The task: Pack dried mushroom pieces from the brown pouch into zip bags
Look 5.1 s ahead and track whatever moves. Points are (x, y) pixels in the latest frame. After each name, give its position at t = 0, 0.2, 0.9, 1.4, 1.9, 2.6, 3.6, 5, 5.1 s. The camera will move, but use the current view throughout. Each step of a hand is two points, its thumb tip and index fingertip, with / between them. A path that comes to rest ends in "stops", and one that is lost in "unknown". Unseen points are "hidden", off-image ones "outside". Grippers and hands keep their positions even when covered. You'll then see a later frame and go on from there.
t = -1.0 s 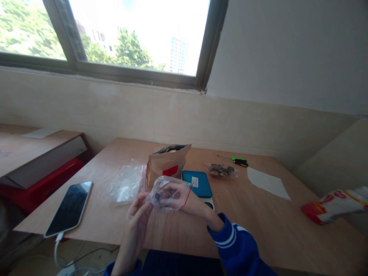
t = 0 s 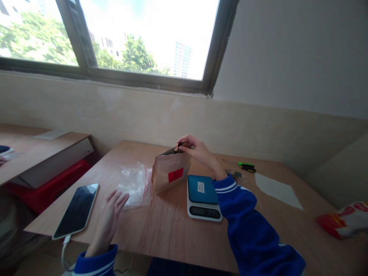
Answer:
clear zip bag with white label: hidden hidden hidden hidden (224, 176) (199, 224) (178, 222) (199, 228) (198, 222)
right hand: (178, 147)/(177, 143) (182, 147)/(179, 145) (187, 152)/(184, 157) (188, 147)/(184, 148) (226, 173)/(226, 172) (208, 198)/(202, 196) (188, 229)/(184, 230) (226, 211)/(221, 217) (224, 209)/(220, 211)

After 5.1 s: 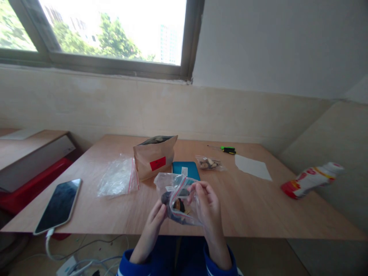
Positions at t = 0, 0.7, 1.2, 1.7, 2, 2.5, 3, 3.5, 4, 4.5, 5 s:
clear zip bag with white label: (177, 200) (172, 199) (172, 201) (173, 201) (173, 199) (169, 199) (147, 190) (126, 193) (130, 193) (144, 189) (146, 191)
dried mushroom piece: hidden hidden hidden hidden (174, 205) (180, 198) (179, 169) (159, 140) hidden hidden hidden
left hand: (165, 203)/(170, 194) (157, 199)/(161, 193) (156, 197)/(165, 195) (158, 197)/(165, 198) (156, 197)/(163, 196) (154, 196)/(160, 194) (126, 193)/(139, 193) (105, 199)/(121, 193) (108, 197)/(124, 193) (121, 195)/(135, 188) (125, 195)/(140, 188)
right hand: (196, 184)/(195, 187) (173, 201)/(170, 187) (169, 204)/(168, 196) (167, 207)/(162, 195) (166, 209)/(162, 195) (174, 192)/(176, 186) (181, 170)/(184, 163) (155, 139)/(150, 139) (158, 139)/(156, 139) (157, 158)/(152, 162) (160, 198)/(146, 198)

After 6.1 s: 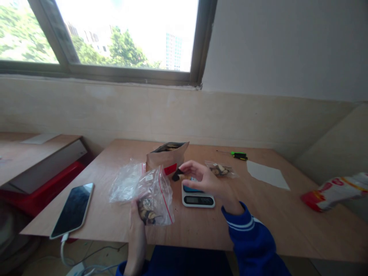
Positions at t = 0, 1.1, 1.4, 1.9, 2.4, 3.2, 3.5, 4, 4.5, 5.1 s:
clear zip bag with white label: (154, 199) (144, 200) (146, 200) (151, 197) (160, 195) (151, 196) (147, 196) (147, 196) (149, 196) (150, 194)
dried mushroom piece: (177, 176) (172, 145) (171, 144) hidden hidden hidden hidden hidden hidden hidden
dried mushroom piece: hidden hidden hidden hidden hidden (173, 177) (177, 138) (176, 143) (174, 150) hidden
left hand: (134, 200)/(145, 196) (124, 203)/(137, 199) (126, 203)/(140, 199) (129, 202)/(142, 194) (145, 201)/(149, 197) (134, 199)/(146, 194) (127, 201)/(136, 191) (127, 201)/(137, 191) (130, 200)/(141, 191) (130, 200)/(142, 190)
right hand: (181, 183)/(179, 171) (174, 142)/(167, 145) (172, 144)/(166, 142) (180, 147)/(172, 148) (158, 216)/(152, 202) (173, 180)/(173, 172) (179, 141)/(176, 137) (180, 144)/(175, 138) (174, 148)/(171, 144) (177, 145)/(173, 148)

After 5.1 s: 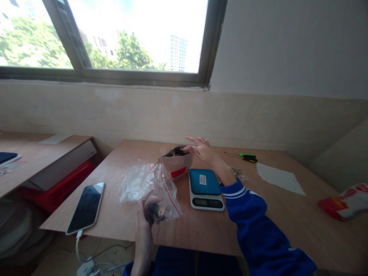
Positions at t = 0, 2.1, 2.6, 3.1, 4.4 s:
clear zip bag with white label: (159, 195) (166, 199) (161, 199) (159, 199) (159, 193)
dried mushroom piece: hidden (171, 208) (186, 156) (178, 149) hidden
left hand: (141, 200)/(152, 191) (148, 199)/(154, 191) (143, 198)/(146, 189) (142, 198)/(145, 189) (143, 200)/(142, 188)
right hand: (187, 147)/(182, 150) (175, 211)/(171, 203) (189, 160)/(186, 154) (177, 149)/(169, 146) (166, 206)/(162, 208)

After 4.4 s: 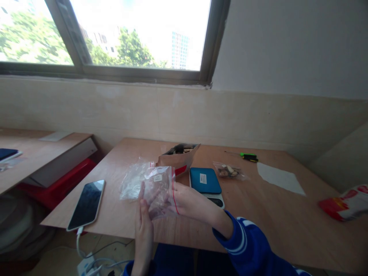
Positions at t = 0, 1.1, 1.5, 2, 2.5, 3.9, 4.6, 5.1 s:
clear zip bag with white label: (159, 192) (157, 187) (155, 202) (148, 190) (140, 181) stops
clear zip bag of dried mushrooms: (230, 171) (230, 171) (230, 171) (230, 171) (232, 171) (224, 218) (205, 214) (205, 214)
right hand: (166, 204)/(163, 206) (169, 206)/(173, 197) (172, 212)/(177, 210) (184, 192)/(180, 189) (224, 178)/(219, 170) (229, 193)/(224, 190) (201, 210)/(199, 216) (199, 214)/(201, 230)

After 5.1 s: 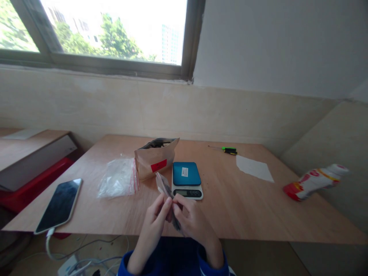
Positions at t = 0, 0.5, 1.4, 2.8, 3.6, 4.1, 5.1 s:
clear zip bag of dried mushrooms: (169, 201) (164, 200) (180, 199) (169, 201) (166, 200) (161, 197) (137, 190)
dried mushroom piece: hidden hidden hidden (176, 200) (174, 196) (172, 197) (150, 145)
left hand: (172, 199)/(171, 211) (173, 203)/(170, 217) (164, 197)/(174, 190) (159, 194)/(164, 190) (155, 193)/(157, 190) (152, 190)/(157, 189) (137, 189)/(140, 187)
right hand: (173, 204)/(173, 217) (177, 200)/(179, 211) (197, 186)/(196, 201) (176, 201)/(172, 196) (180, 195)/(175, 190) (179, 196)/(175, 190) (154, 141)/(153, 138)

